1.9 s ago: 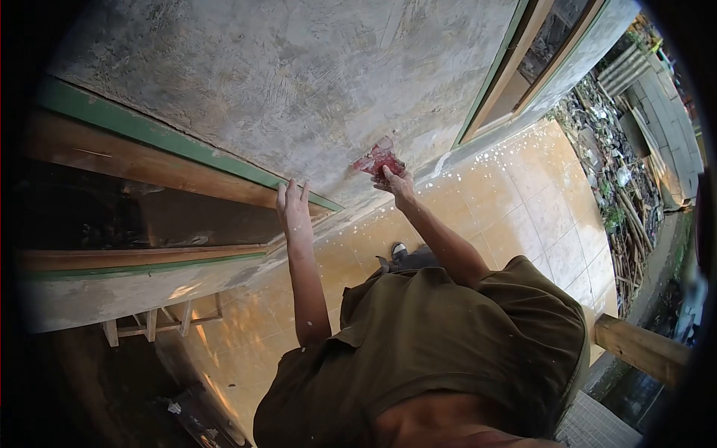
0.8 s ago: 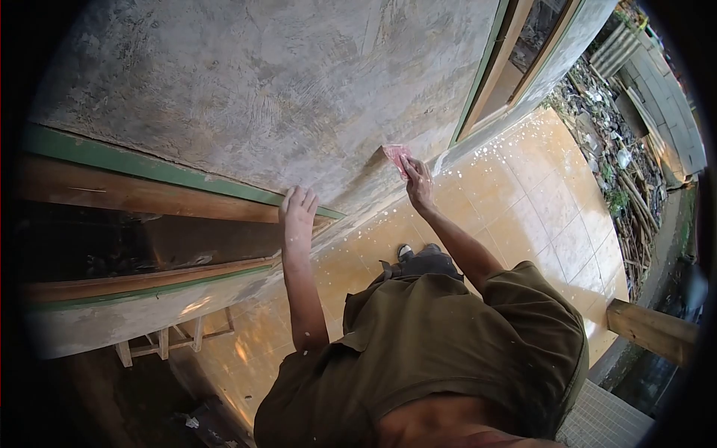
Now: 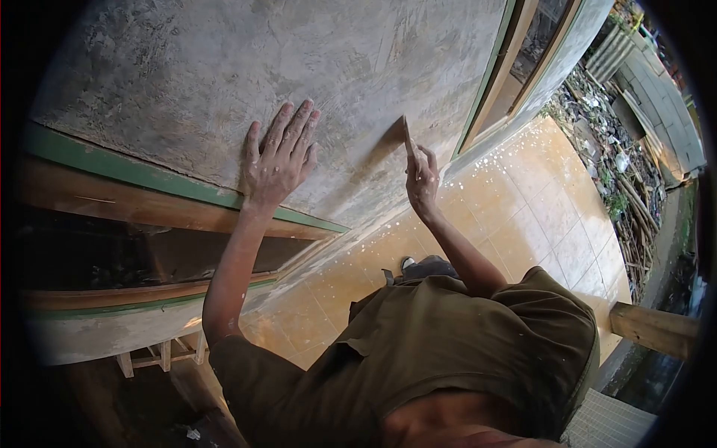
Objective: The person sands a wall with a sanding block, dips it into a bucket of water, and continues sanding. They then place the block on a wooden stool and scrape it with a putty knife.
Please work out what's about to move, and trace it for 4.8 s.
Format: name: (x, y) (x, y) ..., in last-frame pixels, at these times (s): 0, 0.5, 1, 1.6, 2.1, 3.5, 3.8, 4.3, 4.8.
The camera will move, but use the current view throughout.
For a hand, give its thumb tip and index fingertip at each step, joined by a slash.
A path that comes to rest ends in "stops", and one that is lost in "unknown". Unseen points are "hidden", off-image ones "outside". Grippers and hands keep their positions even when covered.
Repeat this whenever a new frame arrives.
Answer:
red plastic scraper: (409, 142) (367, 203) (423, 137) (380, 192) (385, 183) (413, 191) (384, 191) (379, 193) (372, 186)
left hand: (310, 145)/(314, 112) (309, 144)/(314, 113) (308, 145)/(314, 114) (307, 146)/(316, 114) (305, 148)/(316, 116) (312, 166)/(319, 145) (383, 213)/(375, 226) (382, 205)/(376, 219) (369, 184)/(368, 197)
right hand: (409, 159)/(411, 147) (382, 213)/(373, 198) (442, 146)/(431, 124) (387, 206)/(379, 190) (382, 176)/(380, 179) (418, 204)/(417, 186) (406, 208)/(398, 181) (387, 194)/(390, 198) (375, 176)/(382, 182)

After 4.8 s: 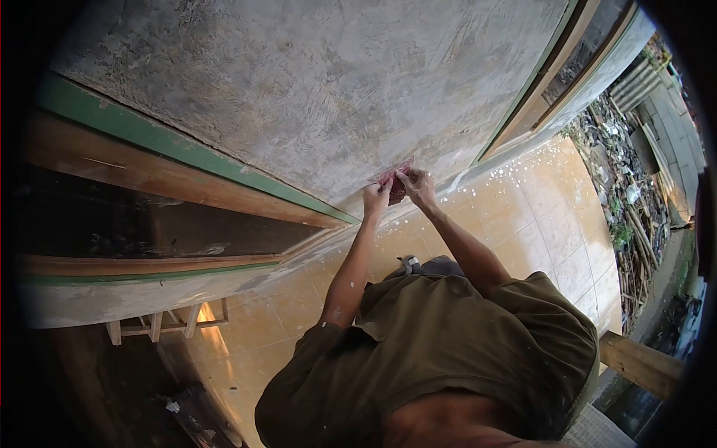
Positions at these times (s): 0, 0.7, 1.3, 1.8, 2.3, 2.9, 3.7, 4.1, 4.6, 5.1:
red plastic scraper: (393, 183) (402, 194) (403, 178) (407, 204) (397, 184) (399, 194) (403, 191) (396, 192) (437, 200) (486, 198)
left hand: (390, 180)/(387, 193) (401, 196)/(402, 200) (399, 179)/(404, 181) (407, 208)/(409, 217) (388, 186)/(393, 185) (399, 208)/(399, 209) (398, 205)/(397, 212) (392, 207)/(393, 209) (424, 210)/(425, 216) (491, 199)/(483, 187)
right hand: (399, 173)/(405, 180) (407, 193)/(413, 205) (412, 171)/(406, 176) (416, 201)/(413, 206) (401, 171)/(399, 178) (410, 195)/(404, 199) (416, 189)/(409, 191) (405, 191)/(401, 195) (445, 217)/(437, 221) (474, 214)/(489, 186)

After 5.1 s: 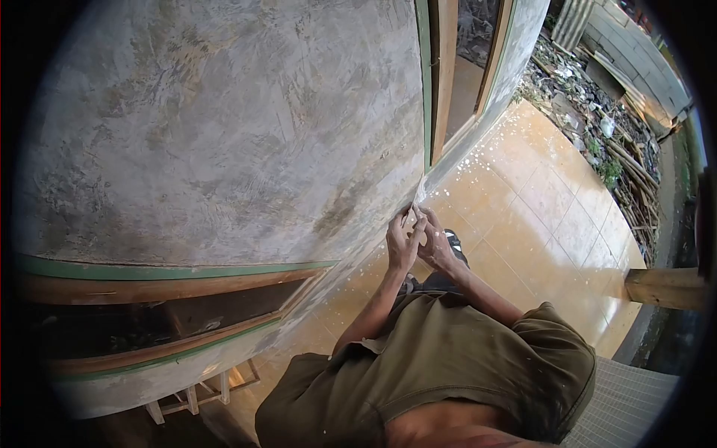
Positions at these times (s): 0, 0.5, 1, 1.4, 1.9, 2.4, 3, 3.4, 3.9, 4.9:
red plastic scraper: (417, 216) (421, 168) (410, 156) (412, 168) (414, 158) (385, 166) (394, 171) (393, 173) (392, 189) (388, 177)
left hand: (420, 217)/(412, 206) (415, 177)/(420, 181) (410, 164)/(417, 176) (411, 175)/(412, 183) (411, 167)/(415, 174) (385, 174)/(384, 184) (386, 178)/(391, 186) (388, 184)/(391, 188) (392, 200)/(384, 205) (386, 186)/(380, 193)
right hand: (413, 235)/(415, 204) (431, 177)/(431, 178) (419, 154)/(426, 160) (419, 166)/(426, 173) (421, 152)/(422, 163) (395, 163)/(400, 170) (398, 163)/(398, 174) (404, 171)/(410, 180) (405, 186)/(402, 185) (400, 176)/(399, 183)

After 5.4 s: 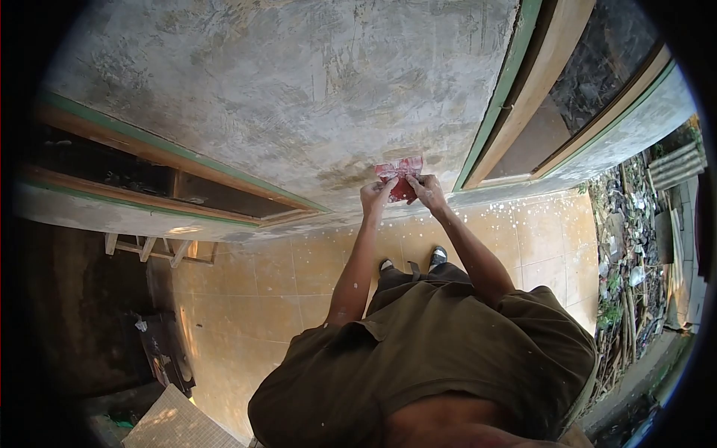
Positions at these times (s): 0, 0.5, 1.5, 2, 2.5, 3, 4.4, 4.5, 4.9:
red plastic scraper: (400, 177) (423, 194) (444, 181) (444, 159) (421, 187) (370, 225) (363, 181) (365, 187) (369, 188)
left hand: (395, 179)/(393, 186) (416, 202)/(410, 202) (438, 185)/(433, 195) (433, 159)/(432, 168) (410, 196)/(412, 201) (369, 224)/(377, 229) (260, 141)/(259, 132) stops
right hand: (407, 177)/(405, 186) (433, 199)/(433, 204) (451, 177)/(451, 189) (453, 153)/(448, 159) (439, 191)/(425, 192) (375, 237)/(365, 243) (367, 179)/(365, 180) (369, 185)/(369, 187) (371, 187)/(372, 189)

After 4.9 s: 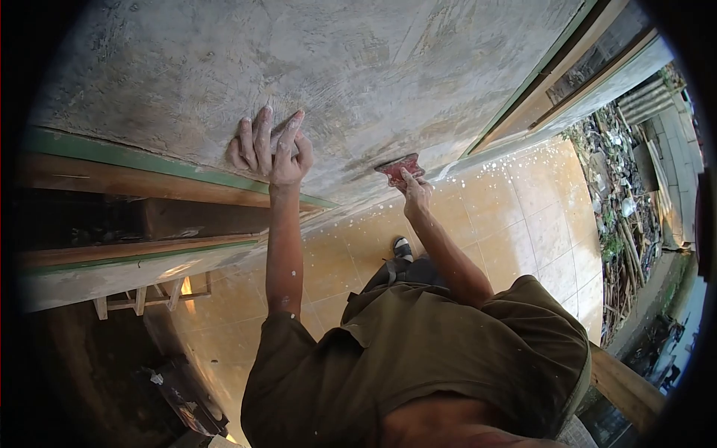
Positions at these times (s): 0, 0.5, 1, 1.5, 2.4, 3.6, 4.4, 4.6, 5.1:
red plastic scraper: (400, 170) (411, 163) (413, 161) (412, 149) (410, 172) (442, 157) (497, 141) (478, 141) (433, 148)
left hand: (295, 130)/(299, 117) (288, 133)/(301, 117) (286, 133)/(299, 117) (286, 133)/(299, 118) (329, 119)/(349, 105) (341, 126)/(365, 124) (376, 100)/(395, 95) (354, 117)/(371, 107) (306, 158)/(321, 129)
right hand: (404, 169)/(403, 171) (419, 172)/(416, 168) (417, 160)/(411, 163) (416, 145)/(408, 150) (415, 179)/(414, 181) (453, 160)/(451, 156) (503, 150)/(502, 153) (476, 149)/(475, 158) (428, 162)/(429, 168)

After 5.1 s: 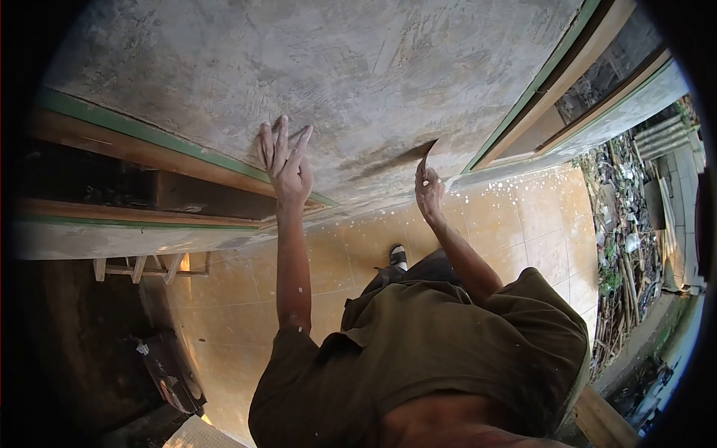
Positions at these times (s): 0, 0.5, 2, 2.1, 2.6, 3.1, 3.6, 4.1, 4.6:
red plastic scraper: (427, 158) (371, 188) (319, 142) (311, 120) (336, 148) (304, 121) (339, 177) (388, 120) (397, 94)
left hand: (296, 152)/(311, 128) (283, 192)/(291, 176) (309, 166)/(310, 176) (305, 148)/(307, 160) (331, 160)/(336, 170) (299, 139)/(306, 150) (323, 170)/(322, 166) (372, 142)/(368, 148) (386, 98)/(379, 129)
right hand: (420, 170)/(421, 176) (378, 200)/(373, 200) (325, 162)/(323, 156) (321, 138)/(322, 141) (344, 157)/(354, 169) (314, 134)/(324, 148) (352, 172)/(344, 166) (395, 132)/(394, 136) (413, 89)/(420, 112)

